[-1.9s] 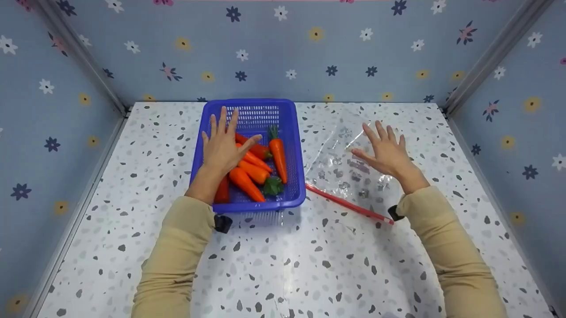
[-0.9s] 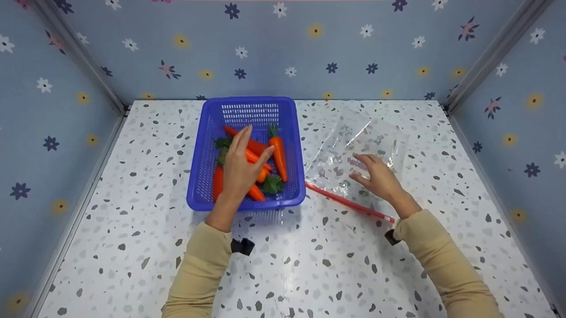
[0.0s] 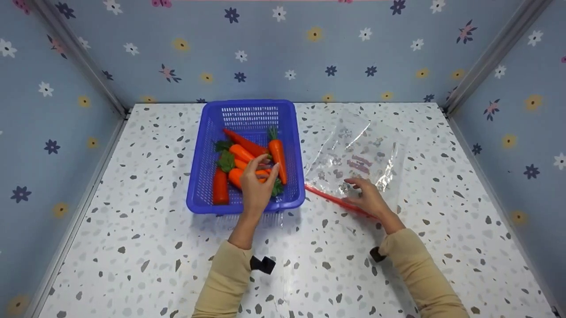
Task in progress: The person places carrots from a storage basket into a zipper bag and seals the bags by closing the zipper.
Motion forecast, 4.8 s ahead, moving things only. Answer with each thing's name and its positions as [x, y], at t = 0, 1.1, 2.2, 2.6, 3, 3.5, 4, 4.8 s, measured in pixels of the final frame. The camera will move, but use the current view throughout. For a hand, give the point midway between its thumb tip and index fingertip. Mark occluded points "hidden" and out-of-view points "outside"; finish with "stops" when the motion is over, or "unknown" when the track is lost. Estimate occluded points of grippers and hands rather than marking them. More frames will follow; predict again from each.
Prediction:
clear zipper bag with red seal: [356, 164] [355, 162] [362, 168] [360, 170] [360, 174] [355, 181] [348, 181] [348, 180]
left hand: [268, 156] [291, 167] [319, 173] [326, 170] [323, 166] [311, 164] [303, 165] [305, 161]
right hand: [337, 185] [336, 189] [334, 180] [334, 178] [335, 176] [349, 169] [363, 164] [352, 164]

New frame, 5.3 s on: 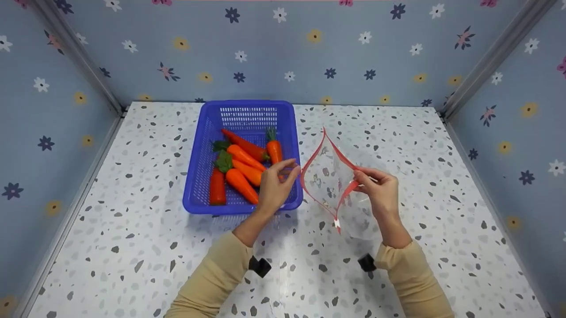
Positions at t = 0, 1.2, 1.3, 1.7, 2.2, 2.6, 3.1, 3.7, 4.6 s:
orange carrot with green leaves: [241, 185] [241, 185] [241, 185] [241, 185] [246, 186] [245, 186] [245, 184] [250, 165] [277, 167]
left hand: [291, 160] [243, 169] [241, 170] [232, 171] [234, 172] [228, 172] [230, 170] [243, 155] [274, 150]

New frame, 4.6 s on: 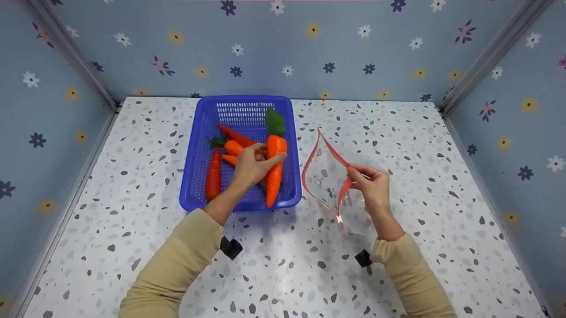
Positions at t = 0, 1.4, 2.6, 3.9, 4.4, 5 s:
clear zipper bag with red seal: [339, 181] [339, 176] [340, 168] stops
orange carrot with green leaves: [275, 168] [303, 185] [316, 170] [350, 188] stops
orange carrot with green leaves: [231, 160] [231, 160] [231, 160] [231, 160] [231, 160] [250, 169]
left hand: [272, 147] [308, 174] [310, 166] [272, 153] [257, 162] [252, 169]
right hand: [341, 163] [335, 154] [342, 145] [346, 144] stops

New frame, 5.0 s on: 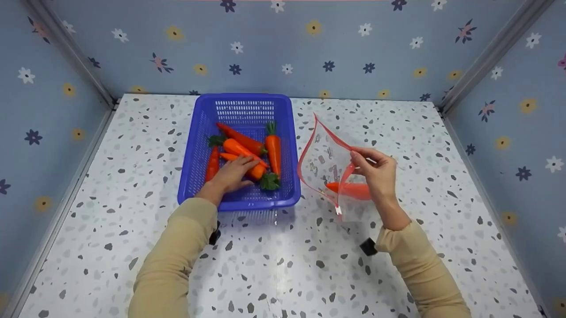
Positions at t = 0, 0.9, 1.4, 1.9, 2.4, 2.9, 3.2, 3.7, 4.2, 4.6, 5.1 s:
orange carrot with green leaves: [250, 169] [249, 174] [250, 165] [258, 152] [275, 153] [291, 166] [297, 169] [301, 171] [306, 169] [342, 183] [348, 178]
left hand: [251, 168] [253, 171] [254, 159] [259, 146] [268, 142] [288, 152] [297, 158] [306, 162] [310, 160] [319, 156] [309, 152]
right hand: [345, 147] [345, 148] [344, 149] [345, 147] [343, 147] [341, 146] [340, 146] [337, 146] [339, 145] [341, 140] [346, 135]

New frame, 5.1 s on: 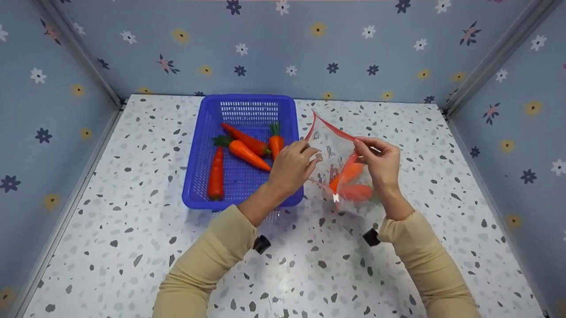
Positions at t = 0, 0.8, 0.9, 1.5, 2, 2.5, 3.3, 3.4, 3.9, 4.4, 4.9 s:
dark red-orange carrot without leaves: [216, 176] [216, 176] [216, 176] [217, 167] [219, 161] [222, 162] [227, 165] [228, 166] [244, 163] [262, 161] [283, 171]
left hand: [312, 152] [268, 145] [261, 146] [229, 159] [223, 168] [222, 174] [223, 167] [223, 166] [236, 162] [252, 163] [272, 171]

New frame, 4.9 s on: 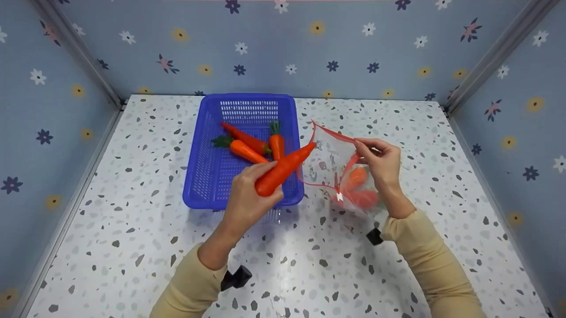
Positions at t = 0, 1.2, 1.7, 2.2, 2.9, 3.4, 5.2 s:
clear zipper bag with red seal: [342, 169] [344, 170] [344, 170] [344, 170] [341, 164] [338, 155] [336, 152]
orange carrot with green leaves: [360, 199] [357, 199] [355, 197] [354, 197] [350, 190] [347, 183] [345, 181]
orange carrot with green leaves: [355, 179] [352, 179] [347, 177] [347, 174] [345, 164] [343, 158] [341, 155]
dark red-orange carrot without leaves: [283, 170] [314, 169] [326, 165] [329, 180] [343, 176] [342, 170] [340, 166]
left hand: [272, 171] [304, 166] [314, 160] [322, 149] [300, 130] [270, 115] unknown
right hand: [349, 138] [346, 139] [345, 139] [346, 135] [350, 122] [353, 110] [349, 107]

